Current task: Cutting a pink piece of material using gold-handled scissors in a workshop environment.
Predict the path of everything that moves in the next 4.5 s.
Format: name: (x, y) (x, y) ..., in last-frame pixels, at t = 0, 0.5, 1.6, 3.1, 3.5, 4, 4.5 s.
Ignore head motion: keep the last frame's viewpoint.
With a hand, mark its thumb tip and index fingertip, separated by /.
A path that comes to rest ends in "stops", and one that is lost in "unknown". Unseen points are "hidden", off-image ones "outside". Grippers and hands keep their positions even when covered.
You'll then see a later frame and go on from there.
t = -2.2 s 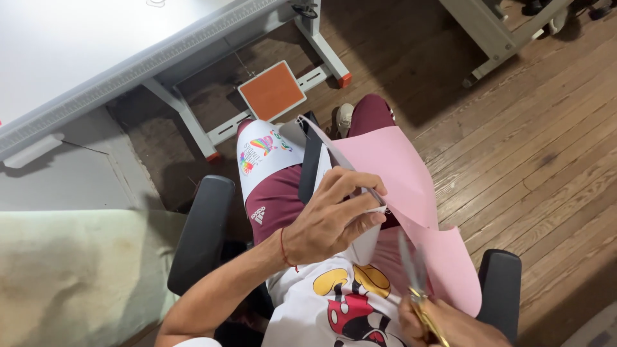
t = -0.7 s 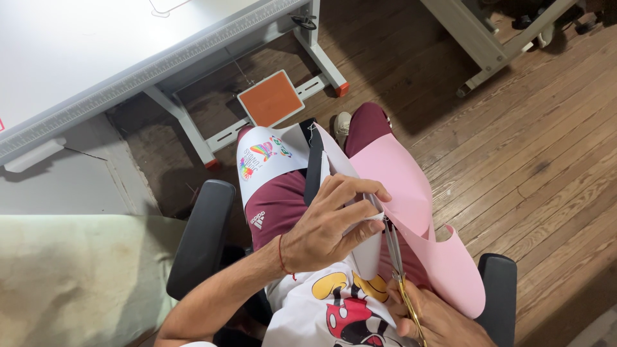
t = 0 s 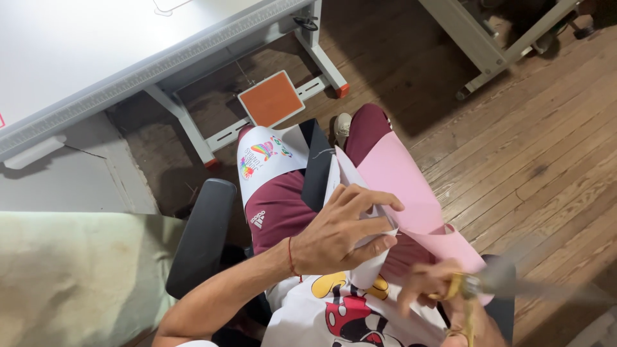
gold-handled scissors: (477, 285) (484, 260) (409, 292) (505, 284) (519, 249) (461, 316) (401, 286)
white and black fabric panel: (335, 185) (329, 181) (327, 178) (330, 183) (327, 177) (325, 180) (321, 184)
left hand: (391, 243)/(385, 238) (388, 239)/(379, 233) (375, 224)/(369, 222) (391, 247)/(385, 242) (391, 244)/(388, 231) (378, 237)/(364, 229) (376, 250)/(363, 239)
right hand: (438, 335)/(410, 300) (423, 239)/(439, 253) (403, 308)/(407, 326) (434, 257)/(444, 265) (428, 242)/(461, 235) (445, 317)/(442, 329) (422, 337)/(401, 321)

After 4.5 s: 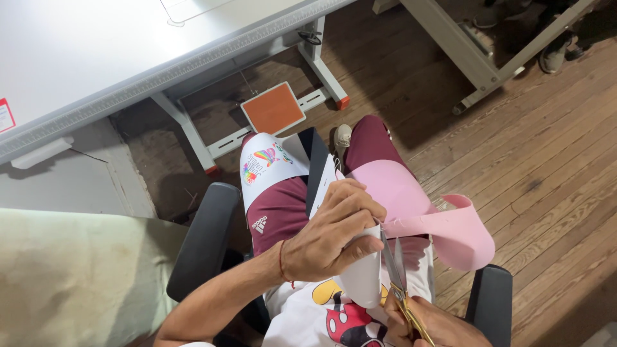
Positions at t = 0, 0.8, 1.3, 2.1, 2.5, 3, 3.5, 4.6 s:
gold-handled scissors: (400, 291) (562, 332) (543, 244) (521, 196) (559, 286) (391, 284) (389, 272) (474, 257)
pink sheet of material: (410, 204) (405, 204) (406, 198) (388, 180) (388, 180) (393, 187) (399, 190) (400, 190)
white and black fabric panel: (326, 185) (330, 194) (328, 191) (327, 188) (312, 186) (326, 184) (330, 191) (333, 182)
left hand: (379, 249)/(365, 240) (399, 253)/(393, 244) (391, 245)/(387, 235) (375, 232)/(375, 233) (363, 222)/(364, 217) (372, 230)/(375, 222) (386, 246)/(371, 247) (377, 233)/(377, 227)
right hand: (421, 341)/(399, 326) (449, 317)/(507, 318) (442, 263)/(484, 242) (418, 213)/(455, 195) (526, 271)/(507, 263) (411, 324)/(377, 307) (404, 307)/(371, 285) (410, 254)/(449, 238)

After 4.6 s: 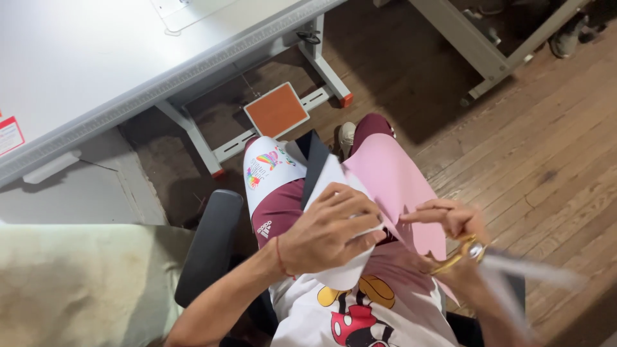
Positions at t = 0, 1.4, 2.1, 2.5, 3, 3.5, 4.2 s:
gold-handled scissors: (478, 254) (472, 305) (404, 275) (420, 262) (470, 263) (505, 244) (406, 276)
left hand: (377, 233)/(377, 227) (376, 225)/(368, 222) (376, 234)/(368, 228) (386, 255)/(385, 248) (395, 256)/(389, 248) (392, 249)/(380, 238) (379, 226)/(370, 226)
right hand: (413, 252)/(451, 235) (452, 300)/(445, 316) (420, 320)/(397, 291) (428, 305)/(403, 283) (408, 265)/(426, 246) (416, 247)/(451, 233) (423, 325)/(397, 298)

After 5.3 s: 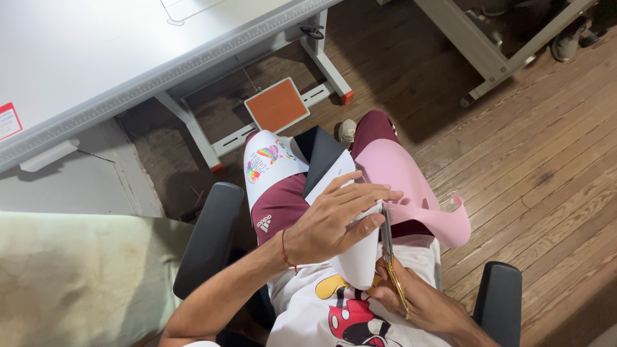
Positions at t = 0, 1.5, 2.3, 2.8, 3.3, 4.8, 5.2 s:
gold-handled scissors: (389, 257) (457, 249) (568, 282) (401, 279) (396, 266) (495, 238) (544, 282)
left hand: (381, 222)/(397, 202) (392, 243)/(383, 239) (382, 227)/(380, 221) (381, 226)/(364, 222) (383, 235)/(367, 226) (394, 250)/(377, 233) (382, 221)/(372, 221)
right hand: (379, 289)/(370, 271) (408, 238)/(434, 223) (473, 276)/(505, 251) (413, 316)/(386, 296) (401, 305)/(390, 268) (414, 241)/(451, 229) (469, 296)/(467, 287)

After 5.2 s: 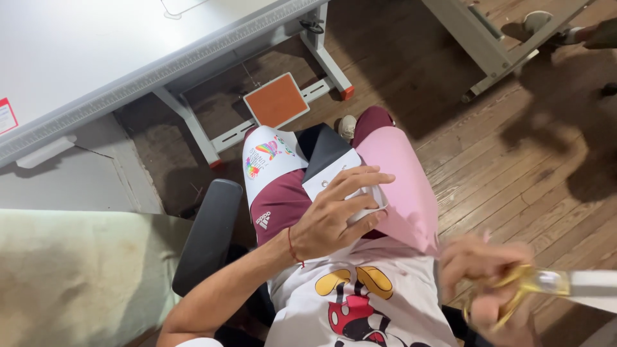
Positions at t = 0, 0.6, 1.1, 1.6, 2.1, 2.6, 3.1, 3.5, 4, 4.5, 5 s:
gold-handled scissors: (548, 282) (394, 274) (391, 260) (440, 261) (488, 275) (493, 252) (416, 275) (393, 266) (402, 255) (544, 312) (517, 248)
white and black fabric panel: (333, 176) (329, 175) (333, 177) (337, 185) (337, 184) (336, 187) (333, 180) (333, 180) (336, 190) (335, 187) (329, 178)
left hand: (383, 220)/(373, 219) (382, 214)/(366, 216) (385, 221)/(372, 217) (393, 237)/(380, 232) (398, 246)/(394, 240) (393, 246)/(385, 241) (382, 219)/(375, 217) (379, 220)/(375, 216) (386, 238)/(386, 232) (388, 237)/(386, 232) (386, 242)/(384, 230)
right hand: (471, 296)/(468, 286) (402, 313)/(383, 300) (389, 295)/(377, 281) (430, 307)/(411, 272) (420, 252)/(453, 250) (416, 251)/(443, 232) (425, 320)/(398, 287) (404, 312)/(386, 272) (403, 294)/(380, 267) (461, 317)/(467, 309) (427, 250)/(466, 235)

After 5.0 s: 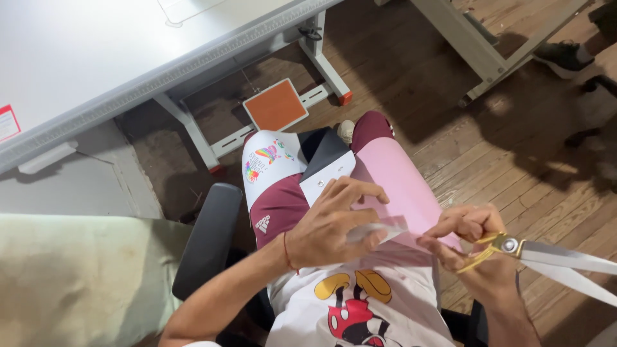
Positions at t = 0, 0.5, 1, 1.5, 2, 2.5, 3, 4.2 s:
gold-handled scissors: (513, 247) (572, 306) (397, 276) (396, 264) (539, 286) (501, 243) (502, 290) (405, 273)
white and black fabric panel: (328, 181) (333, 185) (334, 185) (335, 188) stops
left hand: (385, 242)/(382, 232) (383, 227)/(383, 216) (380, 226)/(376, 218) (383, 238)/(381, 232) (390, 242)/(385, 236) (388, 249)/(388, 243) (372, 230)/(377, 226) (374, 243)/(377, 240)
right hand: (426, 251)/(463, 236) (499, 302)/(488, 267) (415, 320)/(386, 296) (402, 299)/(379, 274) (453, 304)/(469, 276) (418, 254)/(449, 232) (483, 295)/(465, 303) (420, 303)/(391, 301)

